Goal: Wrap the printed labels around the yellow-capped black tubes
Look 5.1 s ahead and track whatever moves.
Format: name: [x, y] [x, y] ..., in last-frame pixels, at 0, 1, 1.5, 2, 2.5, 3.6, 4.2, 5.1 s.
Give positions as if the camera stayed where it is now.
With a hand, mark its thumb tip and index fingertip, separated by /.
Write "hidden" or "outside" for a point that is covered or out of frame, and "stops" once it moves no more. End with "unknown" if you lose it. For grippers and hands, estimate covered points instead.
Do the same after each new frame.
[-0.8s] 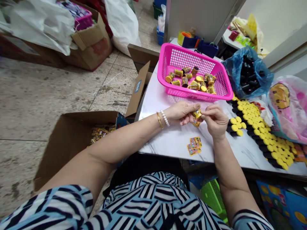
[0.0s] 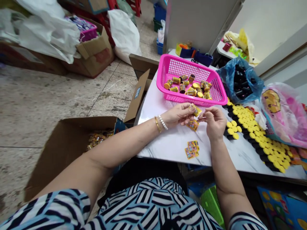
yellow-capped black tube: [235, 136] [235, 136] [235, 136] [235, 136] [235, 136] [236, 141] [238, 140] [205, 125]
yellow printed label sleeve: hidden hidden [195, 124] [204, 122] [202, 117] [198, 125] [199, 125] [197, 122]
left hand: [200, 108]/[196, 113] [188, 105]/[189, 112] [192, 123]/[192, 124] [202, 126]/[200, 125] [199, 114]/[197, 116] [200, 124]/[198, 125] [200, 122]/[196, 123] [200, 117]/[198, 120]
right hand: [206, 112]/[206, 111] [197, 112]/[200, 106] [214, 126]/[213, 123] [203, 123]/[201, 126] [203, 116]/[199, 119] [235, 141]/[237, 141] [234, 138]/[244, 137] [205, 126]/[211, 125]

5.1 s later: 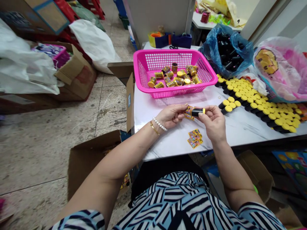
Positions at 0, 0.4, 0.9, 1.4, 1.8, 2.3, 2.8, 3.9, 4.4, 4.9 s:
yellow-capped black tube: [198, 112] [200, 109] [189, 101] [188, 105] [187, 106] [184, 103] [184, 106] [186, 108] [185, 109] [188, 108]
yellow printed label sleeve: [189, 111] [191, 108] [183, 102] [185, 105] [184, 106] [181, 103] [181, 105] [184, 108] [183, 107] [187, 103]
left hand: [190, 105]/[189, 108] [190, 103]/[187, 105] [189, 109]/[187, 103] [192, 109]/[188, 104] [186, 99]/[186, 104] [190, 100]/[187, 102] [189, 101]/[186, 106] [188, 98]/[188, 107] [186, 96]/[187, 106] [189, 99]/[187, 107]
right hand: [198, 113]/[204, 110] [198, 113]/[207, 107] [190, 107]/[191, 96] [191, 111]/[191, 102] [190, 109]/[190, 105] [187, 108]/[188, 101] [185, 111]/[188, 104] [189, 110]/[187, 104] [186, 110]/[184, 101] [192, 107]/[192, 104]

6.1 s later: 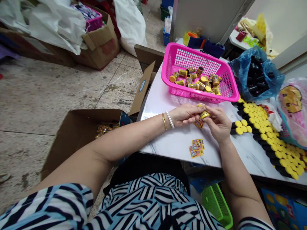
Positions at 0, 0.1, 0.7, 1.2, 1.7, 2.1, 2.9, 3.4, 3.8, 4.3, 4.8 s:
yellow-capped black tube: [238, 131] [238, 131] [238, 131] [238, 131] [238, 131] [238, 131] [233, 131] [230, 131] [224, 131] [226, 130] [227, 129]
yellow printed label sleeve: hidden hidden hidden hidden hidden hidden [202, 121] [201, 122] [211, 121] [208, 118] [213, 118]
left hand: [207, 106]/[202, 115] [207, 105]/[202, 116] [207, 109]/[202, 117] [209, 111]/[204, 120] [208, 105]/[205, 114] [210, 107]/[206, 110] [199, 122]/[201, 120] [199, 119]/[198, 119] [208, 119]/[208, 118] [205, 115]/[204, 116] [210, 111]/[204, 117]
right hand: [204, 118]/[208, 108] [203, 119]/[206, 111] [205, 118]/[208, 114] [204, 119]/[206, 116] [206, 115]/[209, 111] [205, 116]/[211, 108] [249, 111]/[247, 112] [227, 130]/[230, 127] [223, 129]/[222, 126] [210, 120]/[208, 122] [218, 118]/[211, 122]

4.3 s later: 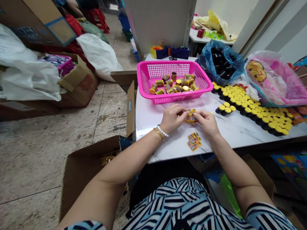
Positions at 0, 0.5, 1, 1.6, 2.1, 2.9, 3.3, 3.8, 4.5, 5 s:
yellow-capped black tube: [209, 117] [210, 116] [210, 114] [208, 107] [205, 99] [189, 102] [187, 104] [192, 101] [184, 108] [182, 108]
yellow printed label sleeve: [191, 113] [194, 112] [190, 113] [193, 118] [186, 110] [180, 104] [181, 105] [187, 101] [182, 108] [180, 107]
left hand: [188, 111]/[187, 113] [188, 107]/[187, 113] [189, 111]/[186, 111] [194, 114]/[191, 114] [188, 108]/[187, 110] [181, 101]/[179, 103] [179, 101]/[179, 104] [180, 100]/[181, 101] [186, 105]/[185, 106] [185, 104]/[183, 107]
right hand: [193, 114]/[193, 116] [198, 110]/[195, 115] [190, 115]/[189, 118] [194, 120]/[196, 114] [204, 103]/[205, 93] [190, 106]/[190, 97] [188, 109]/[188, 100] [192, 106]/[195, 97] [187, 113]/[188, 95] [185, 111]/[185, 101]

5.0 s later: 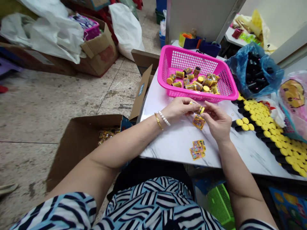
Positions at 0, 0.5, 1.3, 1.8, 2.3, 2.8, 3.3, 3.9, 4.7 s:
yellow-capped black tube: [200, 110] [201, 108] [198, 111] [199, 108] [198, 112] [199, 109] [225, 84] [203, 109] hidden
yellow printed label sleeve: [196, 108] [198, 107] [195, 110] [197, 107] [197, 112] [199, 109] [223, 83] [201, 108] hidden
left hand: [204, 107]/[199, 108] [201, 107]/[199, 104] [202, 105]/[193, 107] [201, 101]/[197, 105] [201, 108]/[200, 109] [202, 103]/[201, 109] [207, 113]/[200, 111] [206, 101]/[198, 110] [199, 120]/[199, 121]
right hand: [201, 114]/[205, 103] [202, 114]/[206, 107] [196, 117]/[200, 105] [198, 114]/[208, 105] [200, 113]/[201, 100] [197, 117]/[206, 96] [224, 85]/[222, 78] [216, 101]/[199, 104] [235, 123]/[234, 119]

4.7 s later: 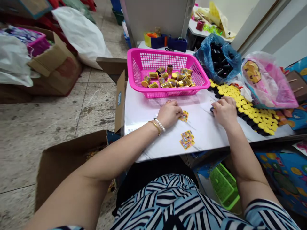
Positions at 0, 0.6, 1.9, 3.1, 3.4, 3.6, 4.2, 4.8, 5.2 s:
yellow-capped black tube: [213, 109] hidden [204, 112] [185, 104] [184, 107] [189, 106] [185, 107] [180, 112] [182, 114]
yellow printed label sleeve: [184, 115] [186, 106] [177, 106] [177, 103] [177, 105] [180, 103] [178, 106] [176, 111] [179, 114]
left hand: [182, 114]/[183, 114] [185, 109]/[185, 104] [176, 103]/[178, 104] [175, 99]/[175, 101] [178, 99]/[176, 104] [177, 97]/[174, 98] [183, 108]/[181, 107] [183, 111]/[184, 108] [185, 110]/[181, 113]
right hand: [214, 109]/[212, 105] [188, 106]/[185, 109] [200, 112]/[200, 108] [182, 106]/[183, 100] [181, 110]/[183, 103] [184, 110]/[187, 102] [187, 112]/[186, 102] [182, 114]/[181, 108] [182, 117]/[181, 108]

